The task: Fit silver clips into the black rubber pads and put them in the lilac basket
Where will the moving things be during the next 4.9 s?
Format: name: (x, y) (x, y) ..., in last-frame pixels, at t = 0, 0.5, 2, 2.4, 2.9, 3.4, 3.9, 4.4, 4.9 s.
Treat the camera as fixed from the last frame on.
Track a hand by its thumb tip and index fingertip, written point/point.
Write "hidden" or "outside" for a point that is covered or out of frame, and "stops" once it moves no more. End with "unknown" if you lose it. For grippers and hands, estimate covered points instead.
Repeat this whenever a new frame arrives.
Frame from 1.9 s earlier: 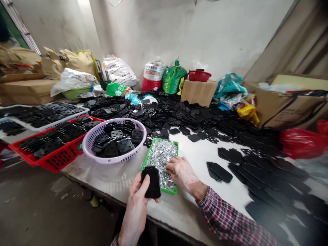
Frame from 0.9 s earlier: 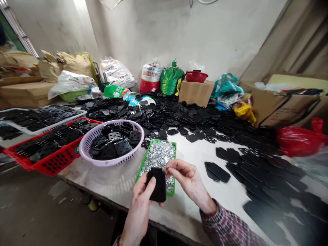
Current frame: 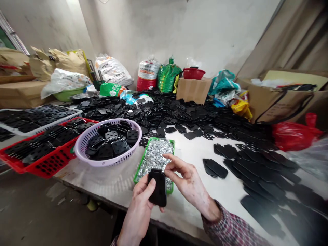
black rubber pad: (158, 188) (157, 186) (149, 181) (154, 181) (159, 183) (161, 185) (162, 191) (166, 194) (172, 183)
small silver clip pin: (163, 172) hidden (167, 164) (163, 176) (167, 174) (166, 173) (172, 175) (180, 178) (190, 182)
left hand: (155, 177)/(158, 172) (155, 180)/(153, 172) (154, 177)/(145, 165) (160, 180)/(149, 166) (167, 179)/(154, 167) (168, 180)/(156, 168) (169, 184)/(161, 171) (175, 189)/(165, 172) (181, 183)/(168, 162)
right hand: (166, 170)/(161, 157) (169, 170)/(161, 154) (169, 160)/(165, 158) (164, 176)/(162, 166) (168, 172)/(165, 168) (168, 170)/(167, 172) (176, 179)/(164, 179) (179, 188)/(168, 189) (196, 183)/(191, 187)

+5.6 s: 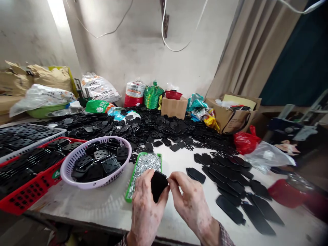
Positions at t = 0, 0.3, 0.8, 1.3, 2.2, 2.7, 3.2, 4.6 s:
black rubber pad: (159, 185) (151, 184) (151, 183) (144, 184) (138, 187) (144, 186) (145, 185) (147, 183)
small silver clip pin: (168, 179) (160, 178) hidden hidden hidden hidden hidden hidden
small silver clip pin: hidden hidden hidden hidden hidden (151, 173) (156, 177) hidden
left hand: (163, 184)/(153, 170) (156, 183)/(148, 170) (155, 182)/(146, 171) (148, 177)/(141, 171) (144, 182)/(134, 176) (150, 180)/(140, 173) (152, 182)/(142, 172) (150, 183)/(143, 170)
right hand: (171, 178)/(168, 185) (163, 175)/(162, 182) (172, 177)/(170, 183) (170, 174)/(164, 177) (154, 173)/(152, 176) (152, 172)/(152, 175) (158, 174)/(156, 180) (160, 180)/(145, 162)

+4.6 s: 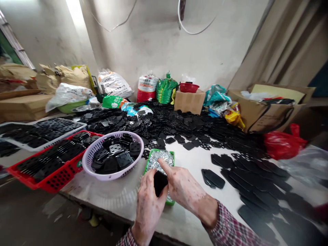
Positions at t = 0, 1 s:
black rubber pad: (160, 183) (115, 161)
left hand: (163, 183)/(156, 169) (96, 181)/(91, 173)
right hand: (173, 182)/(158, 162) (120, 153)/(117, 150)

